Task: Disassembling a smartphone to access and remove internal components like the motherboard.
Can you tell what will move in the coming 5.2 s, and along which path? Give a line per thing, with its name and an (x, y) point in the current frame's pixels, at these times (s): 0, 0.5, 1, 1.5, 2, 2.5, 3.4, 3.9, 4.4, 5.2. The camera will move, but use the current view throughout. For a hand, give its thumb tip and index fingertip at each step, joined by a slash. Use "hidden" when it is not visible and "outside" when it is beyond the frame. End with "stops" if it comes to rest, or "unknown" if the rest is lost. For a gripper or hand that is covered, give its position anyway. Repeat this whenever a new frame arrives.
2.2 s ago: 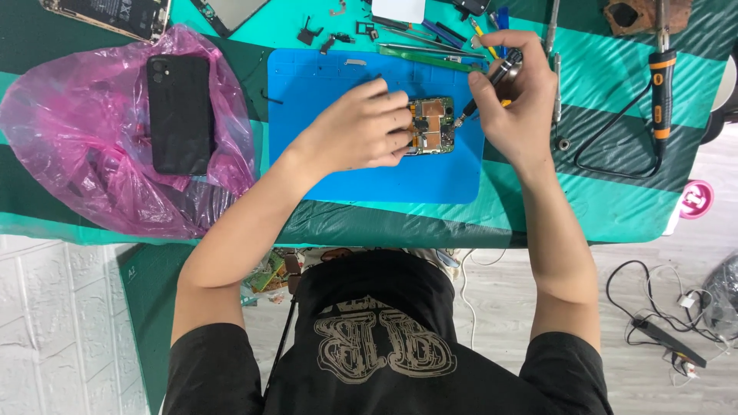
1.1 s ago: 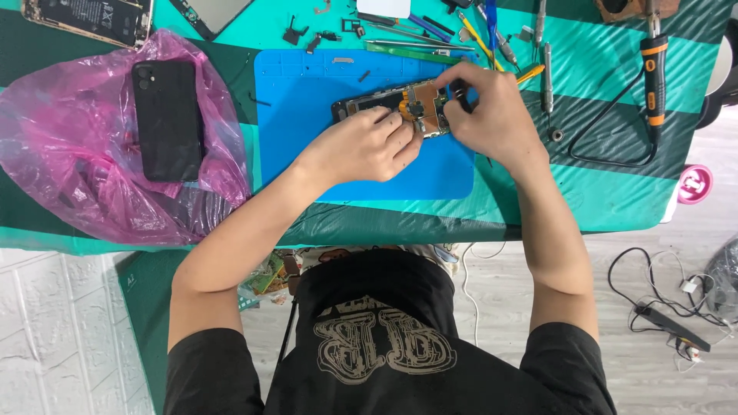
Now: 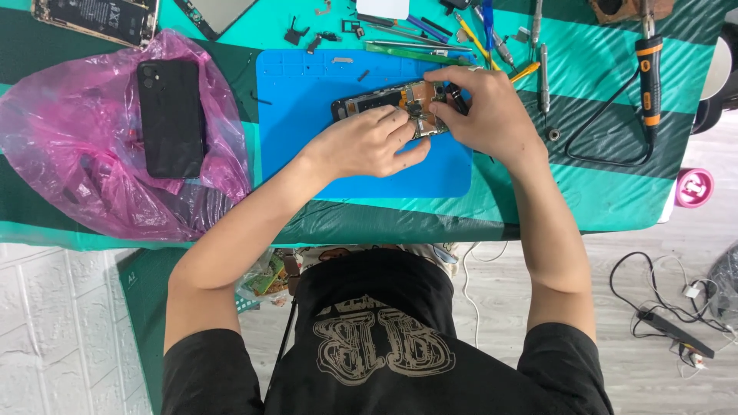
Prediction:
opened smartphone frame with motherboard: (394, 113) (394, 112) (394, 116) (397, 113) (399, 106) (400, 112) (389, 128) (397, 100) (397, 106) (407, 117)
black and silver screwdriver: (455, 99) (455, 99) (454, 98) (454, 103) (455, 108) (461, 107) (453, 122) (457, 111) (466, 108) (471, 118)
small orange flex cable module: (405, 105) (407, 103) (409, 101) (411, 99) (425, 98) (426, 102) (417, 119) (429, 96) (431, 99) (437, 114)
left hand: (410, 140)/(427, 140) (409, 125)/(425, 126) (383, 132)/(383, 107) (370, 153)/(388, 73) (380, 141)/(391, 62) (374, 120)/(388, 56) (352, 130)/(369, 121) (343, 74)/(373, 49) (322, 91)/(376, 55) (359, 106)/(388, 78)
right hand: (433, 104)/(425, 77) (434, 102)/(423, 77) (433, 103)/(425, 78) (423, 153)/(425, 77) (420, 145)/(426, 72) (423, 146)/(424, 72) (417, 161)/(411, 90) (417, 139)/(430, 70) (426, 139)/(436, 68) (439, 167)/(428, 93)

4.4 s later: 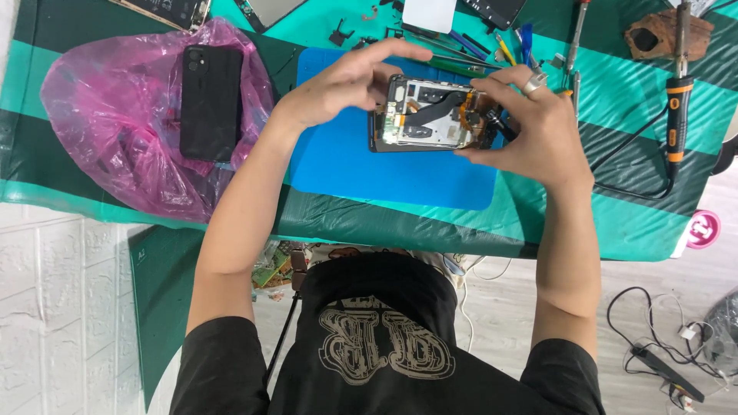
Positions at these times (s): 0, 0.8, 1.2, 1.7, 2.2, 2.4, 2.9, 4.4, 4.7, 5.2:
opened smartphone frame with motherboard: (436, 114) (443, 127) (445, 125) (470, 69) (469, 64) (459, 77) (420, 117) (445, 147) (440, 157) (442, 154)
black and silver screwdriver: (500, 124) (504, 134) (509, 132) (541, 98) (537, 83) (533, 87) hidden (558, 91) (501, 119) (509, 102)
small orange flex cable module: (468, 112) (471, 127) (475, 119) (509, 74) (501, 74) (491, 81) (446, 114) (460, 143) (459, 151) (458, 143)
left hand: (374, 92)/(424, 63) (399, 110)/(433, 87) (404, 115)/(435, 80) (417, 88)/(430, 60) (410, 81)/(423, 63) (394, 84)/(431, 43) (392, 83)/(444, 89) (447, 147)/(463, 117) (445, 139)/(466, 124) (447, 136)/(457, 121)
right hand: (456, 149)/(476, 83) (467, 178)/(464, 105) (465, 171)/(472, 100) (487, 102)/(530, 53) (487, 105)/(513, 89) (476, 117)/(502, 96) (448, 145)/(463, 123) (583, 83)/(617, 55) (486, 118)/(512, 94) (497, 97)/(528, 82)

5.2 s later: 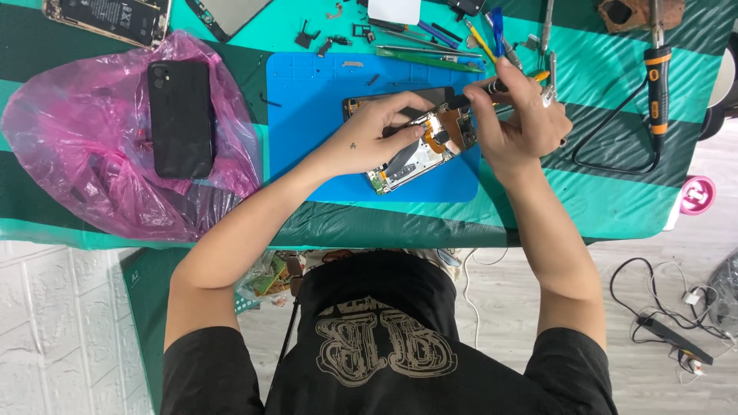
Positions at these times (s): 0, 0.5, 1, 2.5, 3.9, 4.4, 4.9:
black and silver screwdriver: (482, 92) (480, 90) (480, 91) (444, 100) (454, 92) stops
right hand: (470, 88)/(499, 70) (465, 86)/(498, 69) (464, 87)/(494, 71) (454, 99)/(452, 76) (433, 97)/(458, 69) (457, 107)/(456, 69) (458, 99)/(455, 68)

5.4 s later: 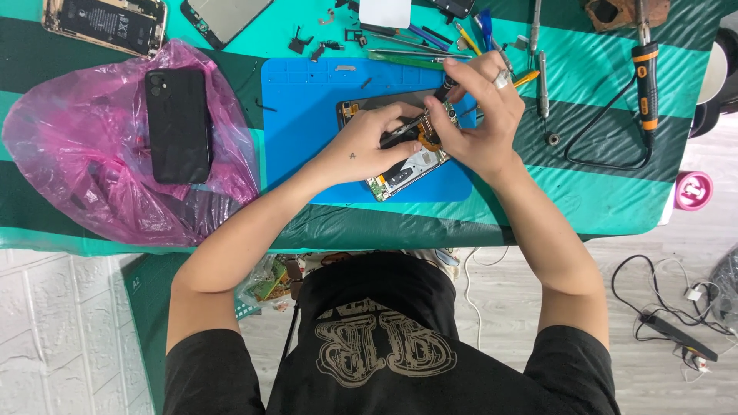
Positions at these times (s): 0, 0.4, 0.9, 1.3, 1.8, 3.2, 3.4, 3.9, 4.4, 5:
black and silver screwdriver: (443, 92) (449, 83) (470, 71) (467, 70) (482, 67) (482, 69) (465, 80) (473, 73) (448, 79) (454, 78)
left hand: (421, 144)/(430, 112) (420, 145)/(428, 113) (427, 142)/(423, 110) (420, 130)/(416, 128) (376, 89)/(384, 89) (340, 58)/(352, 58) (392, 111)/(404, 110) (418, 146)/(421, 126) (424, 153)/(408, 127) (424, 153)/(411, 125)
right hand: (429, 92)/(445, 69) (435, 87)/(455, 57) (458, 74)/(494, 32) (454, 75)/(489, 34) (475, 61)/(514, 23) (472, 62)/(514, 22) (452, 79)/(466, 55) (465, 72)/(463, 45) (437, 74)/(454, 47) (443, 67)/(462, 44)

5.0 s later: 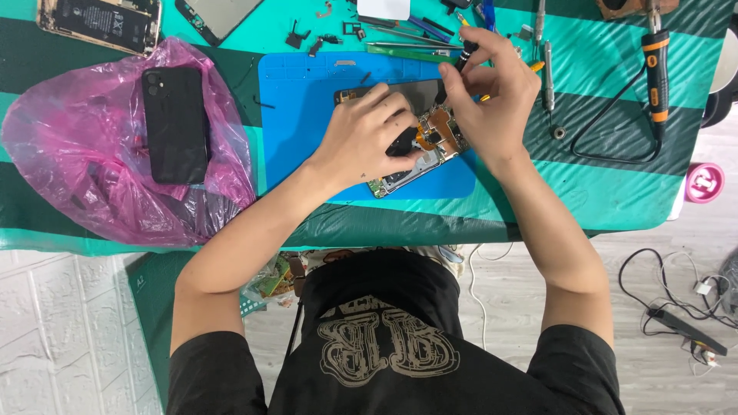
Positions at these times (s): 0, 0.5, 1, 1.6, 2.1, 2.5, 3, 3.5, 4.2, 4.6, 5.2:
black and silver screwdriver: (454, 73) (454, 70) (450, 71) (470, 66) (460, 66) (464, 67) (459, 69) (458, 68) (454, 53) (460, 93) (464, 85)
small orange flex cable module: (428, 137) (428, 137) (428, 137) (428, 137) (428, 137) (428, 137) (430, 138) (431, 135) (417, 89) (414, 85) (384, 67)
small silver metal bracket: hidden hidden (424, 119) (344, 61) (340, 57) (340, 57) (340, 57) (340, 57) (340, 57) (340, 57) hidden
left hand: (425, 149)/(411, 121) (424, 149)/(405, 122) (429, 126)/(415, 120) (336, 50)/(331, 61) (332, 48)/(324, 54) (419, 139)/(405, 119) (418, 142)/(423, 131) (411, 126)/(419, 125) (413, 103)/(417, 105) (410, 102)/(410, 103) (382, 78)/(381, 73)
right hand: (443, 61)/(462, 37) (443, 58)/(463, 32) (438, 63)/(457, 32) (462, 52)/(485, 23) (444, 65)/(463, 37) (448, 69)/(459, 49) (444, 68)/(447, 49) (444, 66)/(446, 46) (455, 61)/(462, 20) (417, 103)/(428, 101) (418, 95)/(426, 77)

